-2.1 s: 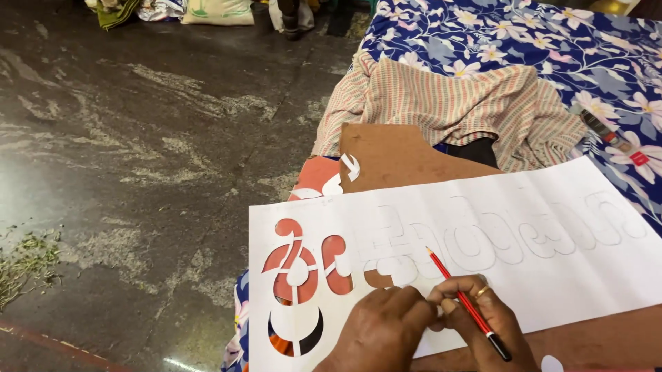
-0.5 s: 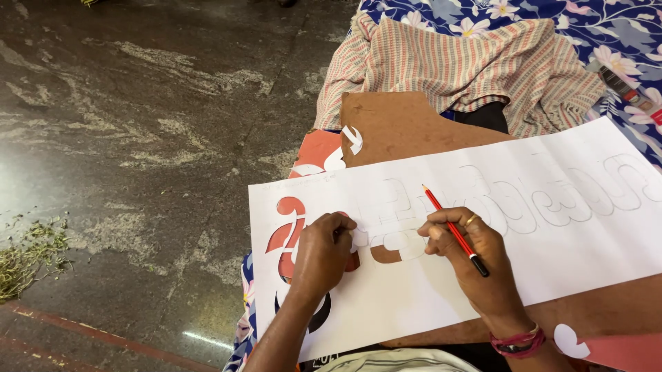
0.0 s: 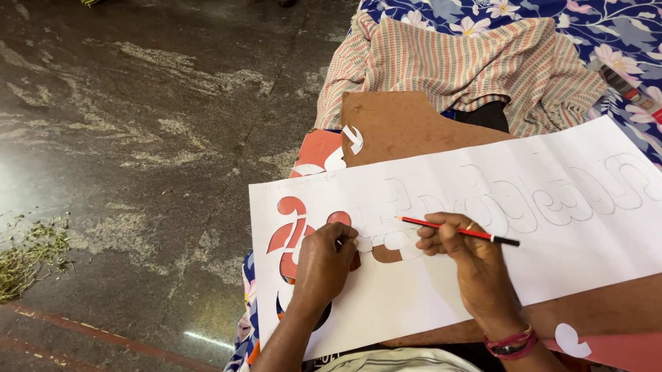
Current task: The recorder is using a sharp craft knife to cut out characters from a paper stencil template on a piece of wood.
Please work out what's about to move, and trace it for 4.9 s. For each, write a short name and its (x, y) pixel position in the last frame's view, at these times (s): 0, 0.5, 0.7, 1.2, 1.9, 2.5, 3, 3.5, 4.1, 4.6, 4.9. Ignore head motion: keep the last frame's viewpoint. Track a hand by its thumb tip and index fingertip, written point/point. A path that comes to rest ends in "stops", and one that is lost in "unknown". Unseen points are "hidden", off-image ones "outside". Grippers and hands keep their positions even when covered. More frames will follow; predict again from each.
red pencil with black end: (458, 230) (456, 241) (456, 241) (455, 244) (447, 249) (424, 255) (424, 256) (423, 256) (482, 254) stops
small white paper cutout template: (363, 244) (363, 247) (362, 242) (363, 244) (364, 249) (364, 250) (364, 251) (364, 250) (372, 245) (401, 242) (401, 243)
left hand: (353, 241)/(354, 239) (352, 246)/(353, 246) (352, 249)/(353, 241) (352, 238)/(351, 240) (350, 241)/(355, 243) (351, 242)/(354, 245) (351, 242)/(354, 245) (350, 243)/(354, 245) (360, 242)/(362, 240) (390, 238)/(390, 237) (391, 239)/(389, 241)
right hand: (449, 227)/(430, 219) (435, 236)/(426, 238) (435, 238)/(424, 233) (435, 239)/(423, 237) (427, 244)/(415, 240) (404, 255)/(400, 253) (403, 256)/(399, 254) (403, 257)/(399, 254) (469, 244)/(459, 230) (461, 242)/(453, 228) (460, 243)/(451, 229)

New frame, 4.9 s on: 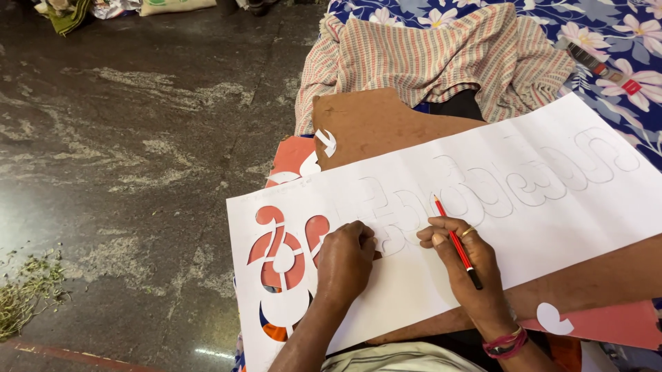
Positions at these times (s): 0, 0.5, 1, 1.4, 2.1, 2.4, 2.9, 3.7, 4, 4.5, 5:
red pencil with black end: (457, 242) (447, 243) (441, 246) (443, 245) (444, 245) (442, 247) (438, 247) (449, 246) stops
right hand: (437, 237)/(429, 223) (429, 239)/(421, 238) (420, 243)/(416, 241) (424, 242)/(420, 241) (423, 243)/(419, 241) (422, 244)/(418, 242) (418, 245)/(417, 243) (429, 244)/(426, 241) (423, 245)/(421, 242) stops

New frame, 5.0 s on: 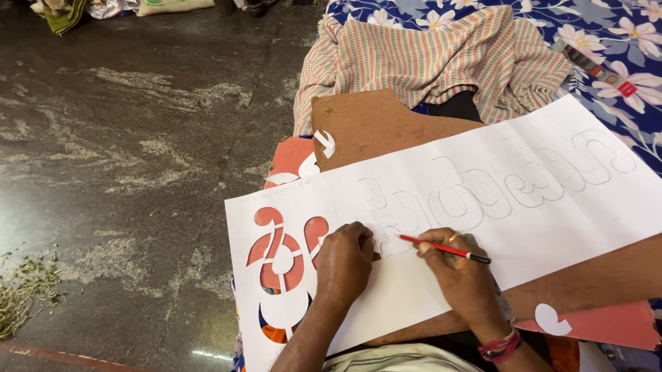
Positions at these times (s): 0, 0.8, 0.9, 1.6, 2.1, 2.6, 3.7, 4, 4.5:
red pencil with black end: (443, 248) (428, 253) (424, 256) (414, 242) (415, 243) (415, 244) (421, 247) (411, 244) (411, 245)
small white paper cutout template: (381, 242) (359, 218) (359, 219) (357, 220) (382, 243) (385, 246) stops
left hand: (371, 240)/(369, 242) (351, 216)/(349, 208) (350, 216)/(347, 207) (349, 218)/(347, 210) (372, 248)/(374, 241) (378, 256)/(387, 244) (377, 255)/(385, 245) (374, 255)/(384, 244) (371, 257)/(383, 244)
right hand: (421, 248)/(421, 245) (410, 261)/(414, 241) (404, 264)/(408, 243) (391, 257)/(399, 232) (391, 258)/(400, 229) (390, 259)/(400, 230) (405, 251)/(407, 233) (393, 258)/(398, 236) (393, 259)/(398, 235)

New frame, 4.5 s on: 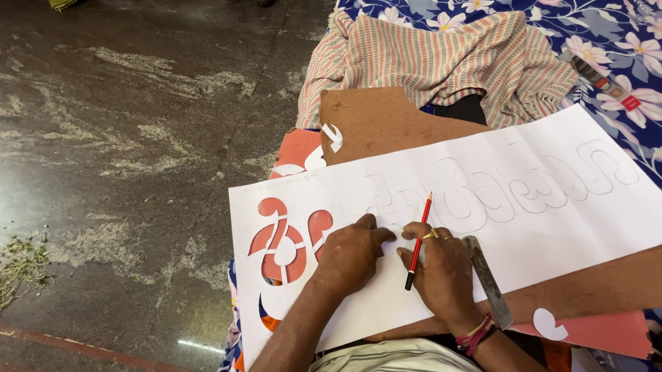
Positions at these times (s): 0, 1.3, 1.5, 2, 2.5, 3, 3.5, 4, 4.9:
red pencil with black end: (419, 241) (420, 241) (419, 240) (420, 240) (420, 239) (471, 248) (447, 252) (447, 254) (437, 243)
right hand: (399, 253)/(407, 230) (399, 253)/(407, 230) (399, 252)/(407, 229) (400, 252)/(407, 229) (401, 252)/(408, 229) (456, 243)/(444, 229) (434, 250)/(430, 241) (431, 252)/(429, 243) (419, 243)/(417, 247)

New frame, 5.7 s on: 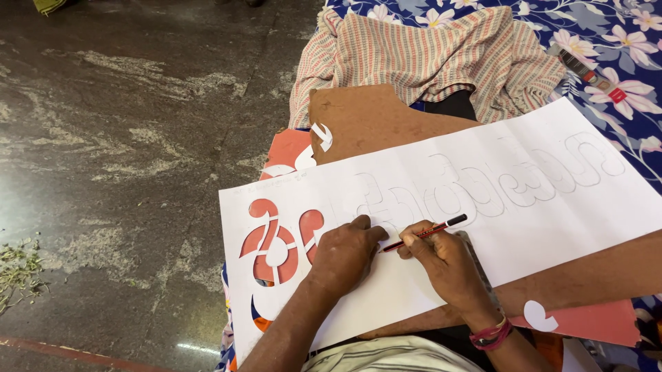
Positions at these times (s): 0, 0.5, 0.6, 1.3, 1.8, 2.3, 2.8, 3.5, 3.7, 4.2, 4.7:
red pencil with black end: (422, 235) (433, 222) (434, 219) (429, 215) (427, 206) (425, 211) (418, 231) (411, 247) (407, 250) (406, 252) (344, 260)
left hand: (374, 246)/(383, 239) (374, 244)/(384, 238) (374, 244)/(384, 238) (373, 245)/(385, 237) (372, 246)/(384, 237) (370, 247)/(383, 238) (371, 246)/(382, 238) (371, 246)/(384, 238) (373, 249)/(385, 239) (389, 287)/(410, 270) (353, 279)/(355, 261)
right hand: (407, 235)/(403, 241) (418, 225)/(417, 232) (419, 222)/(418, 229) (416, 219)/(417, 224) (416, 212)/(418, 218) (413, 215)/(413, 221) (406, 235)/(407, 238) (418, 260)/(401, 235) (414, 261)/(399, 236) (415, 266)/(398, 236) (409, 266)/(400, 229)

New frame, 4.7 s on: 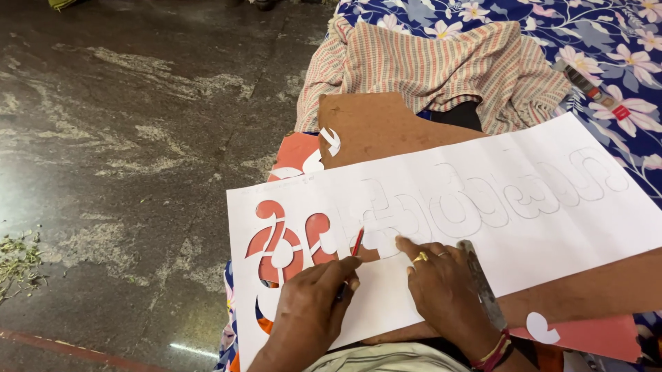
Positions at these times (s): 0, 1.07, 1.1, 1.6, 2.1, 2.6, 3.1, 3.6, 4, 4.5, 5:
red pencil with black end: (349, 265) (362, 253) (362, 253) (370, 240) (371, 230) (369, 229) (371, 229) (373, 229) (374, 230) (385, 230) (382, 231)
left hand: (357, 284)/(360, 266) (376, 254)/(374, 247) (376, 253)/(374, 246) (378, 241)/(374, 240) (377, 232)/(371, 236) (378, 230)/(373, 234) (380, 231)/(375, 234) (382, 231)/(377, 233) (384, 231)/(378, 234) (394, 232)/(388, 233) (393, 232)/(387, 234)
right hand: (412, 273)/(404, 235) (377, 329)/(403, 261) (377, 330)/(403, 261) (392, 301)/(401, 261) (411, 279)/(402, 256) (409, 278)/(399, 258) (410, 281)/(400, 262) stops

